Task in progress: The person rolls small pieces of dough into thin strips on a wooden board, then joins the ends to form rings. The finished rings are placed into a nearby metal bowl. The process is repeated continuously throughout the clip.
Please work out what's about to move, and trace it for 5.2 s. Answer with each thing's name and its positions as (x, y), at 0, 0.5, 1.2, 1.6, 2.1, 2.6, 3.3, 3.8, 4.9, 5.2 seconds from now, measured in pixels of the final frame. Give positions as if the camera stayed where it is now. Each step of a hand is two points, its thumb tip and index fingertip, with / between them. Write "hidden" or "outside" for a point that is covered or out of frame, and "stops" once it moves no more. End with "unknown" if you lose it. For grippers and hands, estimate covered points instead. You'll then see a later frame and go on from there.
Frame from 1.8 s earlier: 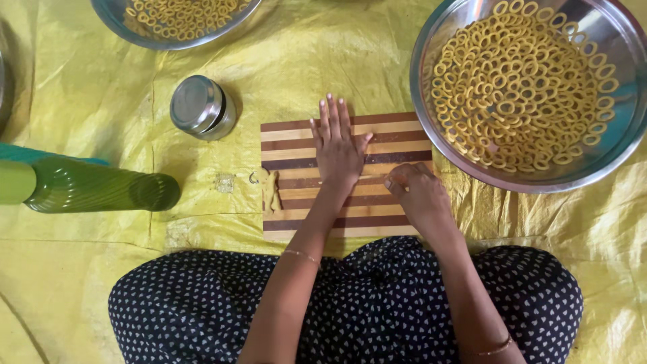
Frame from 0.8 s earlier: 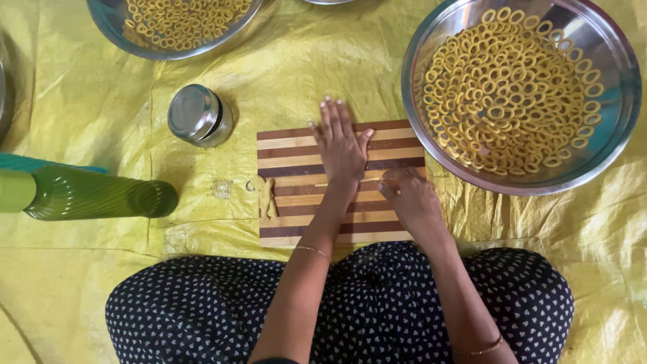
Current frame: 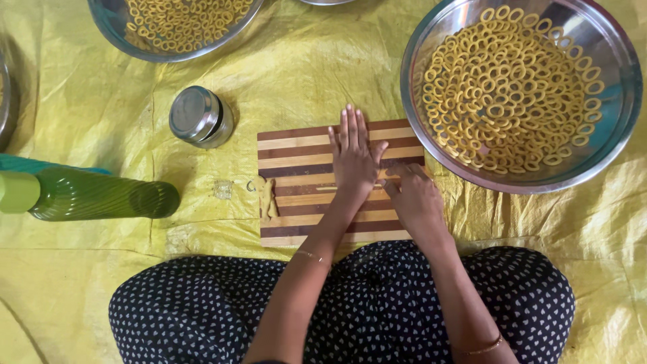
thin yellow dough strip: (372, 183) (378, 183) (364, 224) (336, 224) (349, 222) (352, 212) (337, 222) (356, 212) (344, 214) (346, 211)
left hand: (386, 141)/(356, 112) (389, 216)/(370, 177) (350, 212)/(328, 174) (307, 226)/(292, 200) (337, 232)/(349, 223) (339, 230)/(345, 224) (334, 232)/(336, 224) (334, 233)/(333, 224) (330, 223)/(335, 216) (331, 224)/(336, 219)
right hand: (386, 182)/(391, 172) (384, 181)/(387, 174) (370, 196)/(375, 183) (354, 220)/(353, 223) (355, 224)/(351, 219) (358, 221)/(354, 212) (343, 234)/(343, 222) (357, 215)/(355, 208) (350, 218)/(345, 205) (353, 217)/(349, 204)

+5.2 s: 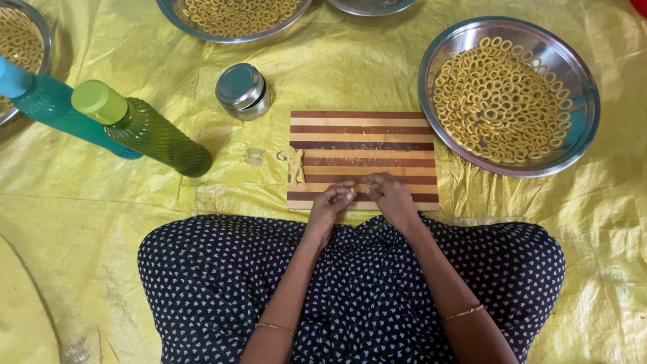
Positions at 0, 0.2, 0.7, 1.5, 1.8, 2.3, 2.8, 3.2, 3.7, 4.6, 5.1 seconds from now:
small yellow dough ring: (353, 190) (355, 191) (350, 192) (334, 198) (347, 188) (368, 170) (392, 150) (448, 97) (447, 100) hidden hidden
left hand: (352, 194)/(356, 192) (345, 190)/(355, 188) (344, 187)/(352, 185) (341, 202)/(336, 197) (332, 218)/(331, 209) (330, 218)/(337, 213) (384, 149)/(385, 145) (440, 112)/(443, 114) (443, 114)/(440, 119) (346, 204)/(347, 190) (349, 200)/(349, 194)
right hand: (372, 191)/(367, 182) (369, 190)/(365, 180) (370, 190)/(367, 181) (364, 195)/(360, 187) (363, 194)/(361, 186) (374, 182)/(373, 173) (498, 140)/(496, 130) (506, 132)/(504, 124) (502, 131)/(500, 123) (368, 203)/(373, 202) (369, 189)/(364, 185)

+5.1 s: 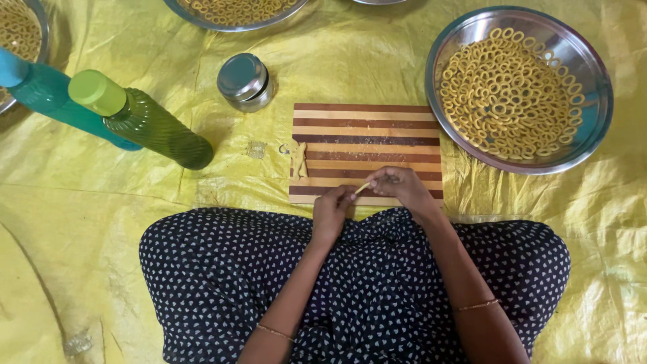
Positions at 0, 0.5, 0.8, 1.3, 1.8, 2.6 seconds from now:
right hand: (373, 184)/(368, 180) (374, 185)/(367, 176) (372, 181)/(366, 178) (366, 187)/(362, 182) (360, 191)/(359, 184) (371, 184)/(365, 175)

